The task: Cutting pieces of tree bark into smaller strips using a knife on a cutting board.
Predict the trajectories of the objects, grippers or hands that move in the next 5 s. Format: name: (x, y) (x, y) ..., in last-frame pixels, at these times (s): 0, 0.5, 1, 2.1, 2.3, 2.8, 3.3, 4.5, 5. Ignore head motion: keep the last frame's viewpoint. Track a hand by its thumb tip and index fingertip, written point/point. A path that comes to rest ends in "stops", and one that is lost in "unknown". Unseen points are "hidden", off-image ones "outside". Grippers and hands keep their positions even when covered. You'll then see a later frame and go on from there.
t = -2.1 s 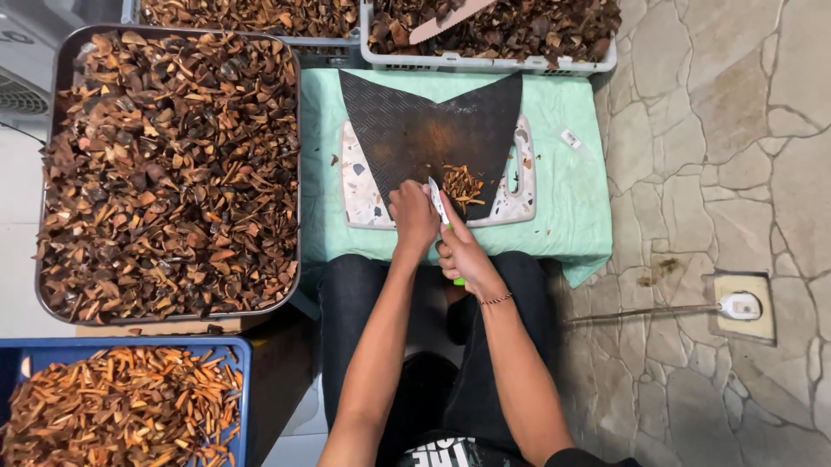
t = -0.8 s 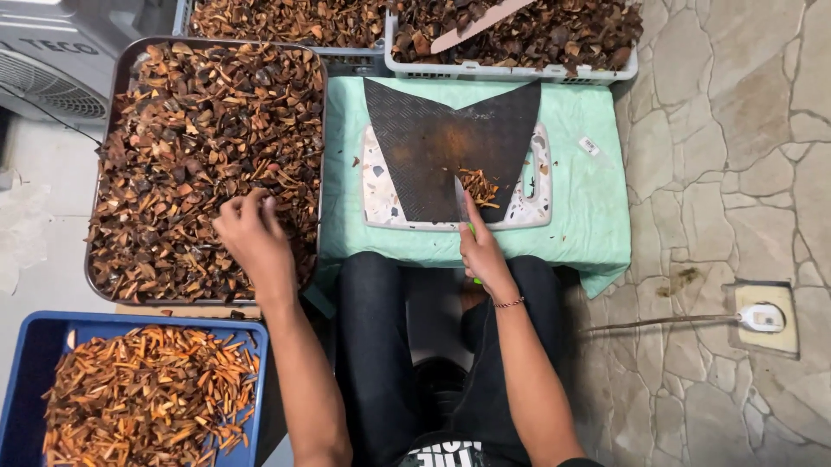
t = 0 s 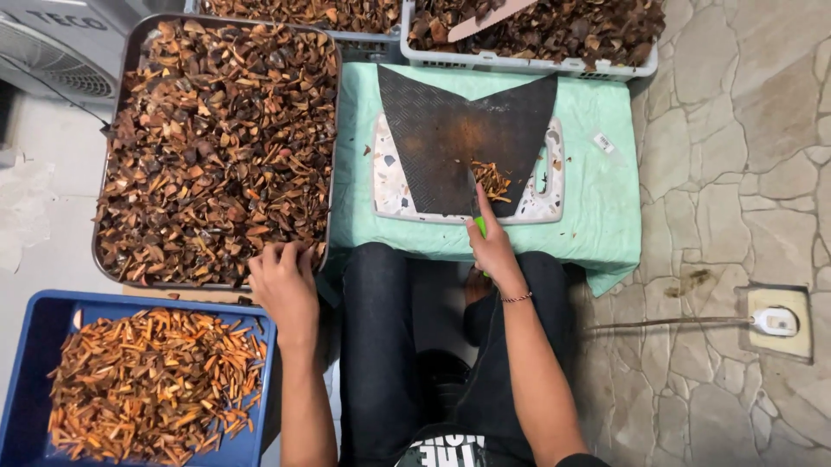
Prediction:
small brown bark piece: hidden hidden (295, 241) (451, 183) (452, 191) (455, 192) (456, 194) (457, 186) (464, 186)
left hand: (310, 248)/(299, 251) (311, 235)/(299, 253) (293, 241)/(291, 243) (457, 186)/(452, 178) (456, 197)/(453, 187) (459, 197)/(455, 190) (461, 192)/(455, 199) (467, 181)/(464, 184) (465, 185)/(464, 185)
right hand: (469, 216)/(476, 179) (469, 219)/(477, 180) (469, 218)/(478, 177) (477, 214)/(473, 235) (477, 213)/(469, 239) (470, 213)/(466, 228) (466, 215)/(466, 237) (478, 208)/(471, 234) (485, 208)/(474, 233)

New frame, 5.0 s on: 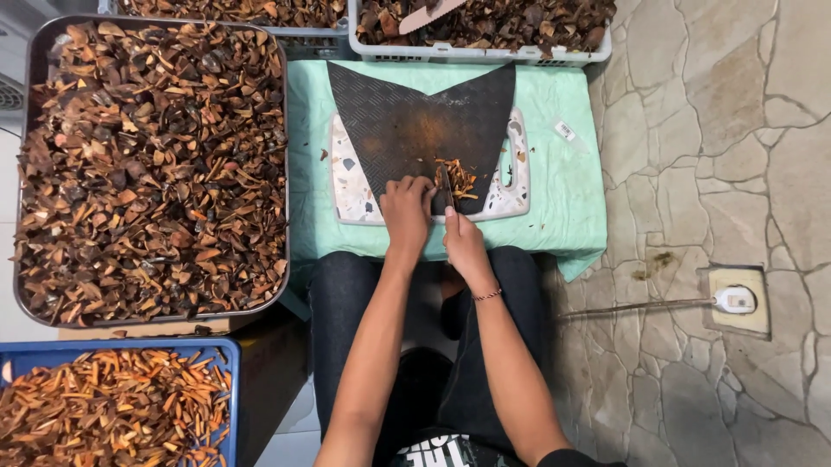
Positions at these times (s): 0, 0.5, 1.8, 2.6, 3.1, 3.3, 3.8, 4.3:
green-handled knife: (452, 211) (465, 202) (493, 205) (491, 205) (482, 206) stops
bunch of thin bark strips: (458, 179) (458, 179) (456, 178) (456, 172) (435, 165) (425, 163) hidden hidden
left hand: (431, 188)/(430, 188) (442, 198)/(440, 197) (452, 186)/(440, 177) (453, 160)/(451, 157) (450, 149)/(441, 156) (423, 138)/(420, 151) (86, 410)/(98, 415) (37, 443)/outside
right hand: (453, 210)/(444, 236) (450, 197)/(447, 215) (484, 199)/(469, 209) (478, 201)/(470, 205) (469, 201)/(464, 209) stops

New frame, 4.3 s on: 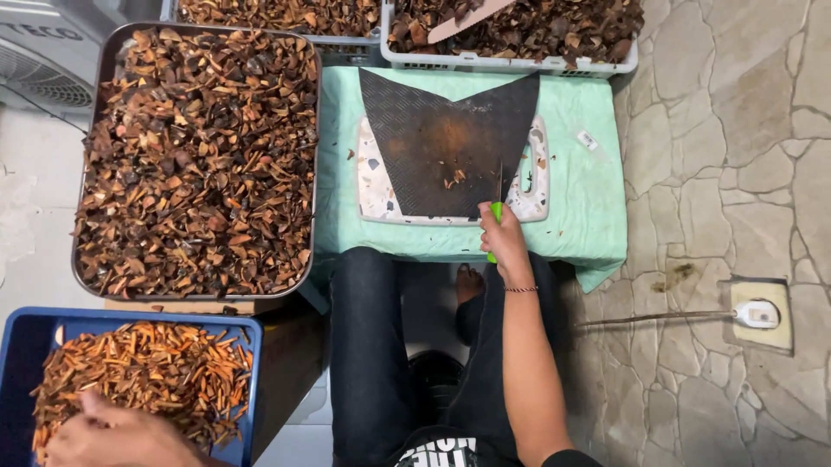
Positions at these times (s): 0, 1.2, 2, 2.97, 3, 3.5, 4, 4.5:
left hand: (83, 391)/(87, 426) (456, 180)/(456, 171) (119, 385)/(109, 396) (454, 181)/(453, 172) (454, 182)/(452, 173) (457, 180)/(452, 183) (454, 177)/(452, 183) (195, 381)/(192, 337)

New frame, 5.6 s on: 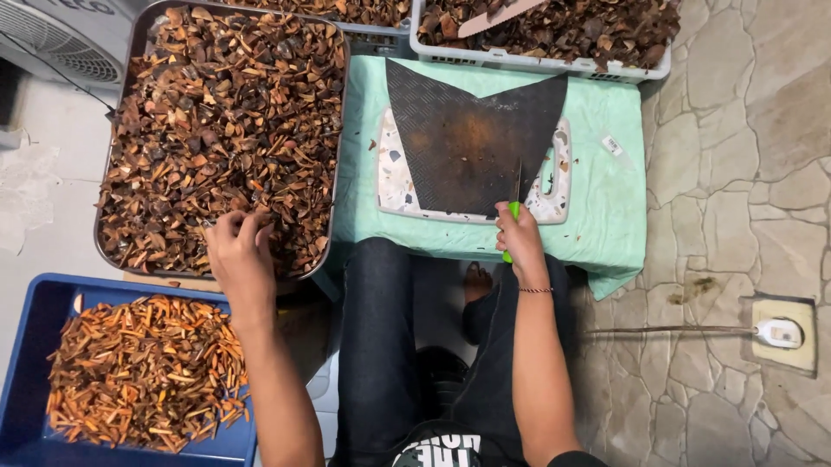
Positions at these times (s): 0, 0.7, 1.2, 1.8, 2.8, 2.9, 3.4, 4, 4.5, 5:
green-handled knife: (514, 208) (490, 211) (495, 209) (485, 210) (481, 210) (482, 210) (479, 208) (481, 209) stops
small dark bark piece: (255, 221) (432, 180) (466, 175) (467, 180) (469, 183) (469, 182) (467, 182) (468, 177) (471, 177) (406, 129)
left hand: (266, 226)/(260, 219) (436, 180)/(440, 173) (476, 180)/(466, 178) (464, 187)/(461, 179) (469, 181)/(465, 183) (470, 180)/(465, 184) (469, 184)/(464, 190) (466, 175)/(461, 179) (472, 180)/(469, 174) (409, 137)/(409, 125)
right hand: (503, 205)/(496, 207) (487, 209)/(478, 225) (495, 210)/(479, 229) (487, 224)/(484, 191) (484, 227)/(479, 193) (482, 227)/(478, 194) (479, 229)/(477, 191) (482, 215)/(481, 191) (492, 217)/(492, 189) (490, 214)/(492, 186)

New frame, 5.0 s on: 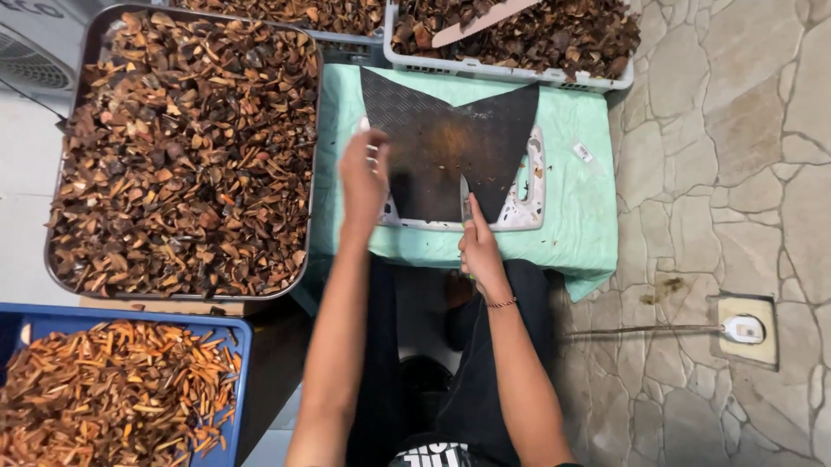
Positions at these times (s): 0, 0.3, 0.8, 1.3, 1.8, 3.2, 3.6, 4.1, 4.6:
small dark bark piece: (383, 140) (219, 77) hidden hidden hidden hidden hidden hidden hidden
brown bark chunk: hidden hidden hidden hidden (154, 252) (358, 198) (445, 182) stops
left hand: (386, 148)/(386, 136) (222, 84)/(228, 72) (183, 160)/(176, 151) (233, 205)/(210, 160) (165, 255)/(151, 245) (364, 199)/(363, 179) (447, 185)/(448, 176) (449, 181)/(447, 182) (446, 179)/(444, 186)

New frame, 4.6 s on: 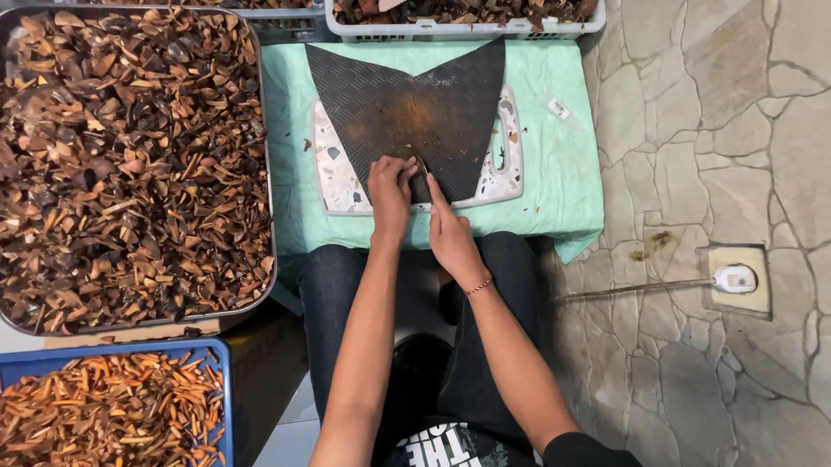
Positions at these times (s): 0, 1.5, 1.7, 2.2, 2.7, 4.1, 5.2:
green-handled knife: (435, 204) (426, 195) (429, 195) (434, 200) (430, 200) (429, 193) (425, 190)
right hand: (438, 215)/(428, 180) (428, 210)/(420, 169) (433, 204)/(424, 170) (439, 214)/(431, 179) (436, 216)/(426, 180) (432, 212)/(424, 171) (427, 214)/(416, 162)

